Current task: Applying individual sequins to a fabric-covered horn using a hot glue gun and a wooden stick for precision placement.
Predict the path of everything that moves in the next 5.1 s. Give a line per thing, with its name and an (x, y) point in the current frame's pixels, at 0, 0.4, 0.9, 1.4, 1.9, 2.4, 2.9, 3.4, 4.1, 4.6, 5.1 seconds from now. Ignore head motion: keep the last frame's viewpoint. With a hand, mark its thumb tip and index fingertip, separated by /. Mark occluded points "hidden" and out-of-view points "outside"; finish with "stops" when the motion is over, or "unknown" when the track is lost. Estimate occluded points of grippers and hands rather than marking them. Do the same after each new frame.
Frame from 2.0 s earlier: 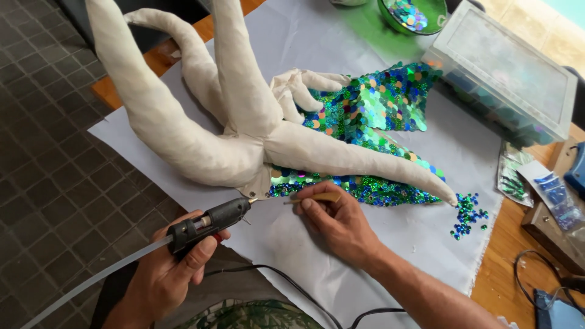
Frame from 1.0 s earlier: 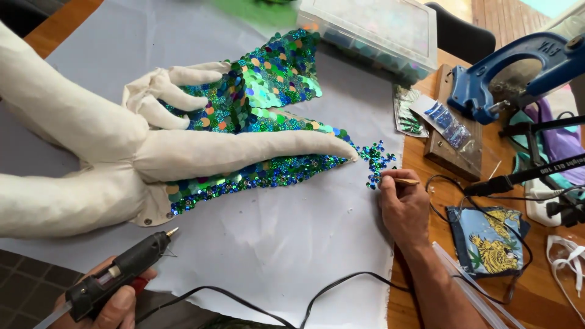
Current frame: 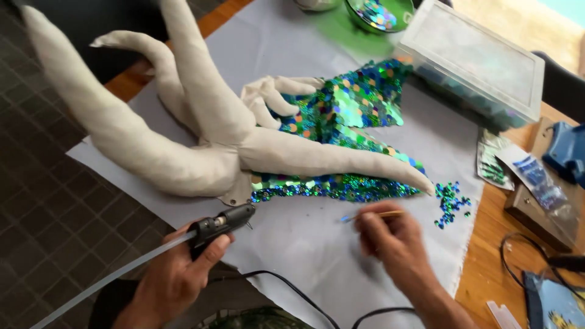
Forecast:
black hot glue gun: (219, 225) (216, 225) (220, 222) (217, 218) (227, 216) (233, 214) (235, 208) (224, 212) (233, 208) (225, 213) (226, 209)
thin wooden stick: (380, 215) (367, 211) (364, 207) (287, 200) (283, 193) (291, 190) (294, 191) (284, 193) stops
small blue sequin: (346, 218) (332, 216) stops
small blue-green sequin: (343, 221) (326, 226) stops
left hand: (221, 238)/(230, 241) (218, 240)/(230, 244) (223, 237)/(228, 242) (218, 231)/(222, 229) (230, 228)/(225, 237) (237, 224)/(233, 233) (241, 221)/(230, 232) (229, 224)/(224, 232) (240, 221)/(230, 231) (229, 227)/(225, 221) (232, 221)/(230, 221)
right hand: (367, 214)/(363, 215) (352, 211)/(348, 214) (348, 207)/(343, 210) (278, 203)/(271, 199) (272, 197)/(265, 194) (281, 192)/(275, 191) (281, 193)/(275, 193) (273, 197)/(265, 194) (274, 195)/(267, 193) (276, 194)/(272, 193) (277, 195)/(273, 197)

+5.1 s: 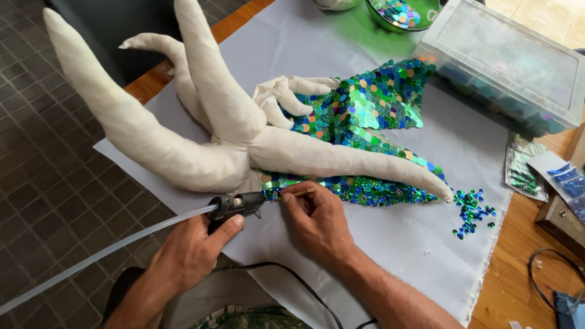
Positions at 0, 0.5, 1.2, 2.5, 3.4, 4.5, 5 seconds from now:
black hot glue gun: (236, 206) (238, 203) (180, 236) (214, 234) (220, 223) (229, 212) (235, 209)
thin wooden stick: (298, 194) (294, 193) (294, 194) (368, 215) (369, 209) (363, 206) (363, 204)
left hand: (240, 218)/(240, 218) (240, 217)/(238, 218) (178, 249)/(208, 236) (214, 242)/(232, 245) (225, 229)/(220, 243) (234, 220)/(226, 230) (242, 219)/(227, 222)
right hand: (287, 195)/(283, 197) (283, 196)/(277, 195) (284, 197)/(279, 195) (359, 215)/(355, 218) (361, 208)/(358, 221) (351, 204)/(348, 213) (349, 203)/(346, 212)

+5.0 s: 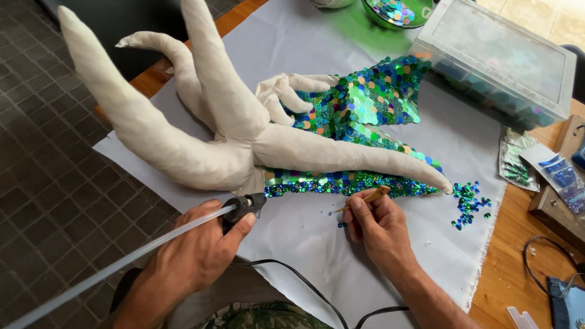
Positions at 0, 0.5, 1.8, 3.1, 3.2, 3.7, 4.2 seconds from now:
black hot glue gun: (242, 207) (210, 221) (212, 229) stops
thin wooden stick: (367, 198) (354, 188) (333, 194) (331, 192) (330, 192) (292, 185) (296, 189)
small blue sequin: (331, 213) (331, 213) hidden (291, 205) (287, 203) (268, 200) (249, 196)
left hand: (250, 216)/(233, 220) (214, 232)/(225, 237) (209, 240)/(217, 221) (217, 238)/(230, 225) (217, 238)/(231, 225) (213, 238)/(225, 231) (214, 236)/(223, 224)
right hand: (354, 198)/(352, 206) (340, 188)/(341, 201) (319, 193)/(316, 208) (319, 191)/(317, 215) (318, 188)/(313, 214) (285, 184)/(281, 202) (287, 191)/(283, 205)

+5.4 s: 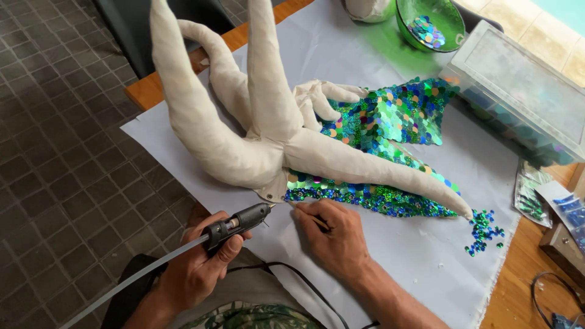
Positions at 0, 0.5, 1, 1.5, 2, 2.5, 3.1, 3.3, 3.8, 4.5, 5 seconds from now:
thin wooden stick: (312, 217) (312, 217) (312, 216) (309, 224) (312, 220) (301, 214) (297, 207) (308, 203) (324, 200) (328, 197) (319, 210)
left hand: (236, 235)/(248, 235) (237, 235)/(244, 234) (235, 235)/(242, 230) (237, 235)/(244, 233) (239, 234)/(247, 238) (238, 235)/(246, 236) (236, 236)/(244, 235) (234, 236)/(239, 227) (236, 239)/(248, 243) (236, 240)/(247, 237) (235, 238)/(245, 238)
right hand: (294, 212)/(296, 213) (295, 211)/(298, 216) (295, 212)/(298, 215) (294, 215)/(297, 221) (297, 213)/(301, 215) (296, 216)/(294, 218) (303, 214)/(292, 212) (314, 209)/(309, 202) (320, 200)/(312, 192) (320, 200)/(313, 196) (310, 210)/(302, 201)

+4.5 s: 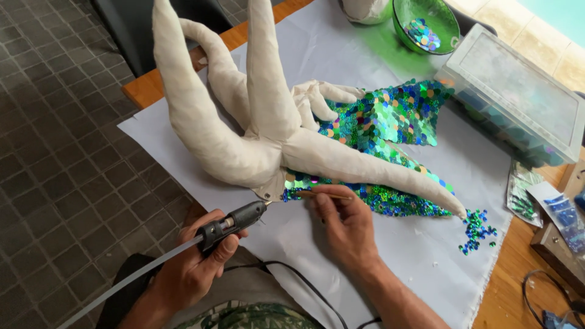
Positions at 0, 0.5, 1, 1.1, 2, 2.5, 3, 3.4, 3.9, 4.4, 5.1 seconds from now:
black hot glue gun: (230, 224) (230, 224) (229, 223) (228, 223) (229, 223) (230, 221) (232, 224) (239, 228) (273, 227) (278, 209) (281, 208)
thin wooden stick: (325, 195) (317, 208) (319, 207) (320, 203) (331, 189) (351, 196) (357, 213) (393, 218) (378, 209) (358, 207) (356, 210)
left hand: (234, 237)/(245, 235) (233, 235)/(243, 235) (231, 235)/(239, 228) (232, 234)/(242, 237) (231, 234)/(237, 224) (234, 232)/(245, 233) (236, 237)/(247, 235) (244, 241)/(252, 244) (281, 236)/(276, 244) (285, 217)/(271, 228) (284, 217)/(279, 232)
right hand: (317, 198)/(311, 194) (308, 207)/(300, 199) (310, 205)/(301, 198) (315, 203)/(307, 196) (325, 191)/(318, 183) (346, 194)/(340, 192) (343, 213)/(338, 220) (391, 214)/(373, 221) (369, 209)/(357, 207) (344, 210)/(335, 208) (345, 211)/(337, 213)

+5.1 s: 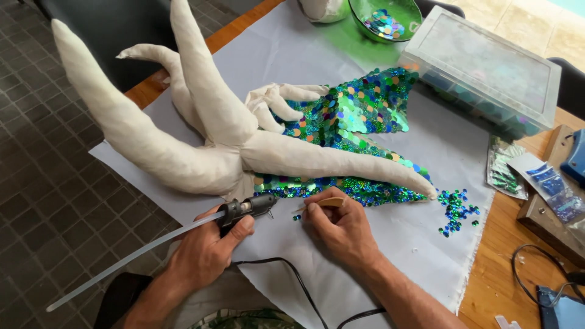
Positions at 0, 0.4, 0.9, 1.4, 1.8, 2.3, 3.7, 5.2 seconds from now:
black hot glue gun: (247, 209) (248, 205) (253, 199) (252, 196) (226, 219) (217, 230) (208, 235) (210, 235)
thin wooden stick: (322, 203) (320, 202) (322, 200) (323, 200) (322, 206) (317, 213) (311, 209) (296, 201)
small blue-green sequin: (296, 218) (296, 218) (296, 218) (296, 218) (296, 218) (296, 217) (288, 208) hidden
left hand: (248, 217)/(250, 234) (252, 215)/(249, 227) (262, 207)/(247, 202) (259, 206)/(249, 200) (224, 235)/(222, 206) (212, 246)/(213, 214) (203, 246)/(205, 214) (206, 249)/(207, 221)
right hand: (311, 205)/(304, 208) (313, 203)/(307, 210) (313, 202)/(307, 210) (315, 201)/(309, 208) (312, 210)/(306, 216) (306, 217)/(301, 218) (306, 210)/(300, 212) (297, 203)/(294, 202)

